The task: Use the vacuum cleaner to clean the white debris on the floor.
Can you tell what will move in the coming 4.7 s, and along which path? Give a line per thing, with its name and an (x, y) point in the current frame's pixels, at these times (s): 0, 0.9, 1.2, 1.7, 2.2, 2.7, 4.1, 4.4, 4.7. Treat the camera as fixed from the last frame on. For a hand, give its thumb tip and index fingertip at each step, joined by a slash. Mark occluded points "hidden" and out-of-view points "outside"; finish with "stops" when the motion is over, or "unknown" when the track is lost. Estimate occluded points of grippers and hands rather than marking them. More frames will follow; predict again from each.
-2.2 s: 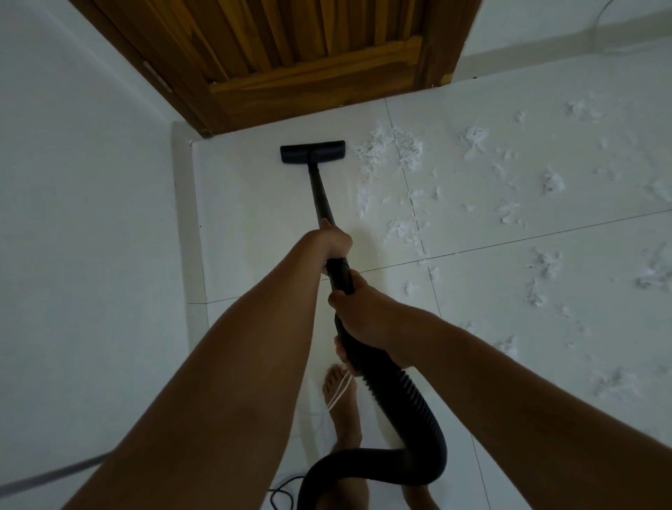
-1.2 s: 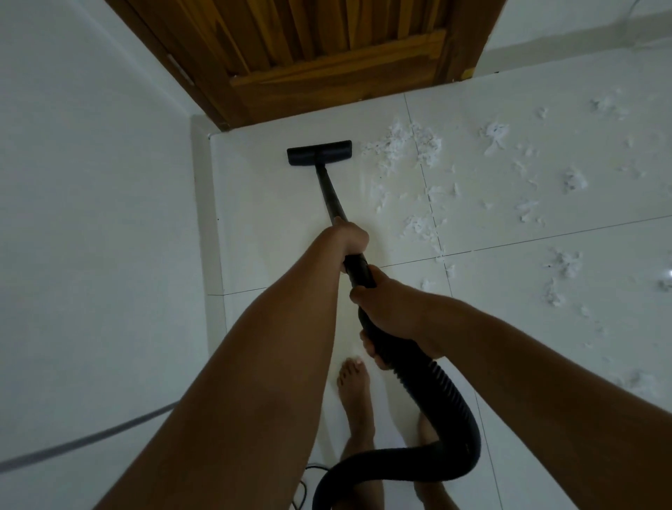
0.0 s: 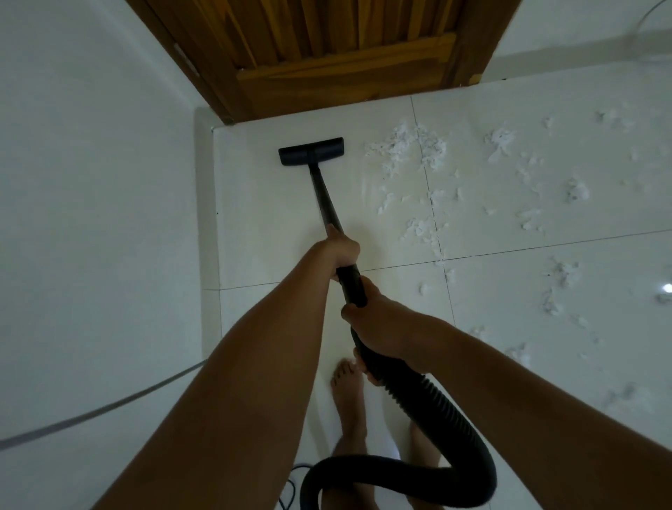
black vacuum cleaner wand with floor nozzle and hose: (329, 213) (381, 343) (390, 381) (419, 489) outside outside outside outside outside
left hand: (351, 250)/(329, 225) (400, 370)/(371, 337) (407, 407)/(377, 368) (430, 505)/(399, 458) outside outside outside outside outside
right hand: (346, 311)/(349, 274) (416, 477)/(419, 422) outside/(427, 464) outside outside outside outside outside outside

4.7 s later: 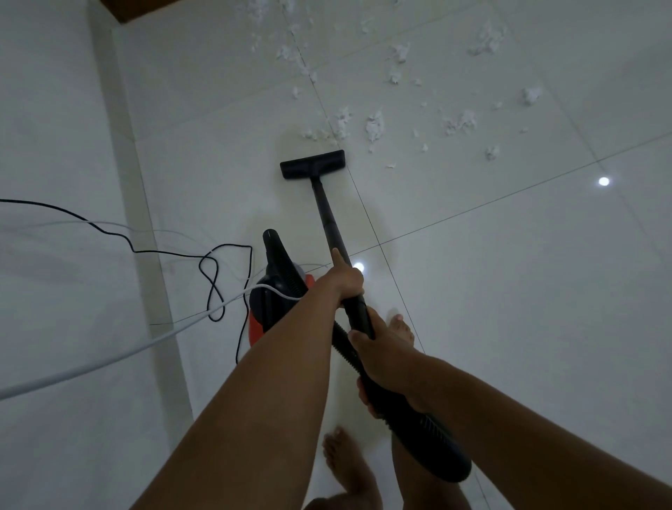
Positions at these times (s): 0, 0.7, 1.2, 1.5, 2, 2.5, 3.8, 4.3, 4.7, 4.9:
black vacuum cleaner wand with floor nozzle and hose: (333, 236) (326, 205) (324, 200) (322, 182) (317, 141) (308, 97) (280, 47) (291, 57) (285, 50) (275, 44)
left hand: (357, 279)/(331, 248) (350, 250)/(326, 222) (348, 242)/(324, 217) (345, 222)/(323, 202) (343, 186)/(318, 166) (334, 138)/(310, 124) (306, 90)/(286, 80) (318, 101)/(295, 92) (309, 91)/(288, 87) (298, 83)/(279, 78)
right hand: (356, 330)/(358, 313) (344, 289)/(349, 268) (342, 286)/(347, 265) (339, 263)/(346, 241) (335, 209)/(340, 194) (328, 152)/(333, 141) (297, 88)/(306, 82) (311, 95)/(318, 80) (307, 82)/(310, 71) (292, 74)/(299, 66)

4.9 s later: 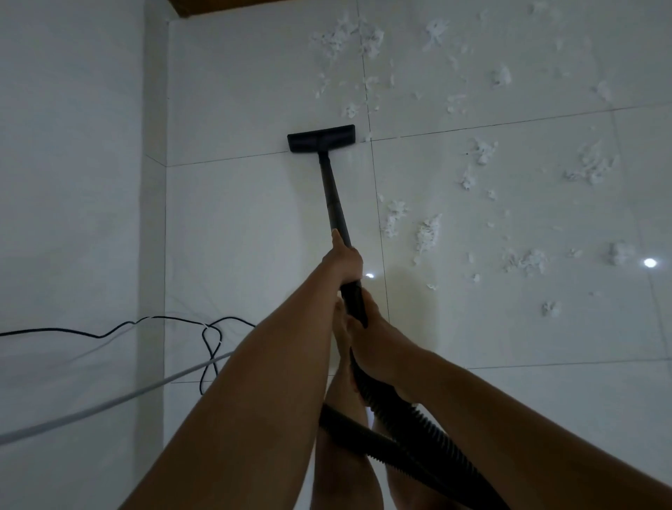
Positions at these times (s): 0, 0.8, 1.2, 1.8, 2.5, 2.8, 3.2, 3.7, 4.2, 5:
black vacuum cleaner wand with floor nozzle and hose: (337, 219) (324, 161) (326, 164) (323, 161) (321, 138) (316, 111) (317, 94) (317, 78) (308, 65) (304, 36)
left hand: (353, 254)/(332, 229) (340, 201)/(321, 181) (342, 202)/(325, 181) (340, 200)/(325, 180) (338, 178)/(324, 159) (333, 153)/(320, 136) (335, 142)/(320, 123) (333, 124)/(318, 110) (324, 114)/(311, 99) (320, 85)/(308, 72)
right hand: (345, 313)/(357, 278) (331, 240)/(343, 215) (330, 251)/(343, 215) (328, 244)/(337, 213) (323, 216)/(334, 187) (318, 184)/(329, 158) (321, 163)/(330, 136) (324, 145)/(331, 116) (305, 125)/(315, 102) (301, 94)/(312, 73)

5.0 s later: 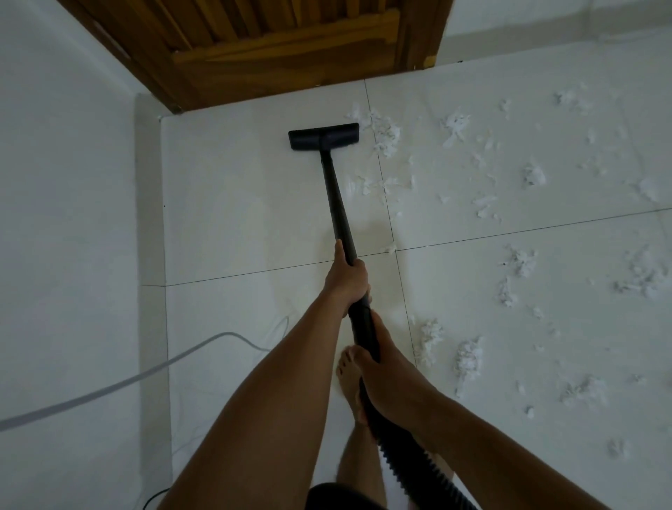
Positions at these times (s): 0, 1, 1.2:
black vacuum cleaner wand with floor nozzle and hose: (341, 227) (354, 274) (356, 271)
left hand: (358, 266)/(340, 241) (374, 307)/(352, 278) (375, 307)/(353, 277)
right hand: (354, 341)/(362, 298) (382, 418)/(385, 356) (384, 410)/(385, 351)

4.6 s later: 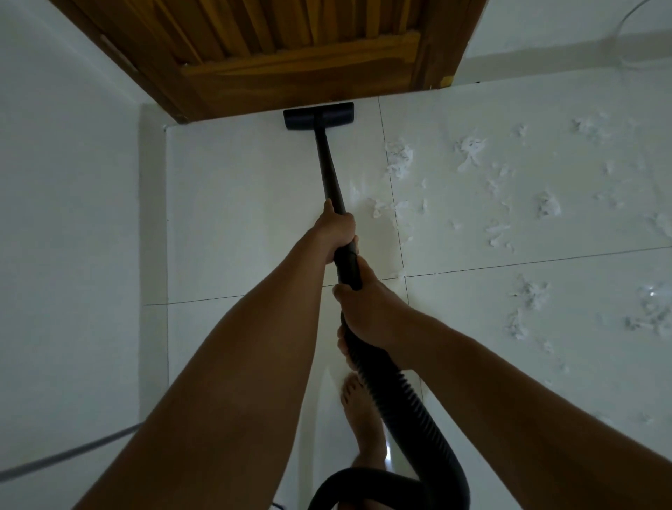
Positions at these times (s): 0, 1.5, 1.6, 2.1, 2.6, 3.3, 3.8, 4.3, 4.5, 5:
black vacuum cleaner wand with floor nozzle and hose: (332, 190) outside outside (401, 463) (384, 380) (344, 330) (268, 210) (254, 184) (266, 206) (369, 383)
left hand: (346, 222)/(330, 200) outside/(394, 474) outside/(396, 487) (416, 476)/(380, 420) (399, 398)/(371, 357) (367, 353)/(347, 323) (296, 246)/(283, 228) (283, 220)/(267, 202) (294, 240)/(278, 221) (388, 398)/(357, 359)
right hand: (337, 291)/(342, 251) outside outside outside outside/(418, 476) (389, 492)/(376, 415) (286, 316)/(288, 268) (268, 278)/(274, 242) (282, 312)/(284, 267) outside/(407, 493)

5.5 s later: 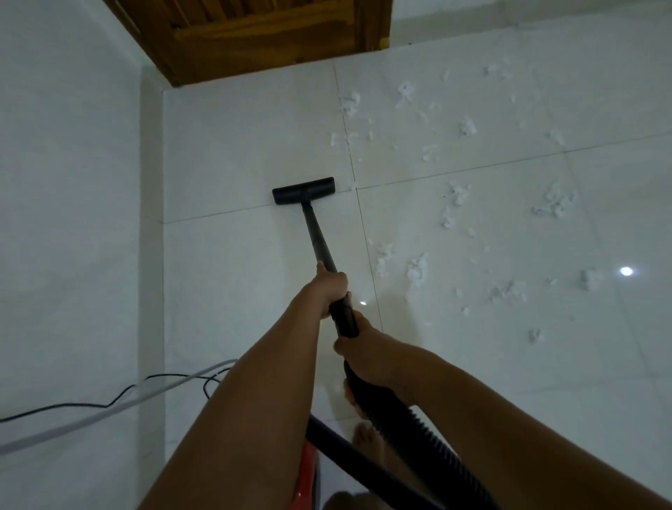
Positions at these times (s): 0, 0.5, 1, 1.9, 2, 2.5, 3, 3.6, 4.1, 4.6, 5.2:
black vacuum cleaner wand with floor nozzle and hose: (322, 251) (342, 361) (378, 491) outside outside outside outside (412, 462) (405, 427) (397, 380) (404, 353)
left hand: (339, 282)/(320, 263) (359, 387)/(335, 354) (392, 507)/(362, 461) outside outside outside outside/(398, 485) (417, 475)/(394, 439) (409, 443)/(389, 411) (403, 402)/(383, 372) (415, 384)/(391, 346)
right hand: (336, 346)/(340, 308) (363, 503)/(363, 441) outside outside outside outside outside outside outside outside/(422, 468) (419, 488)/(425, 431)

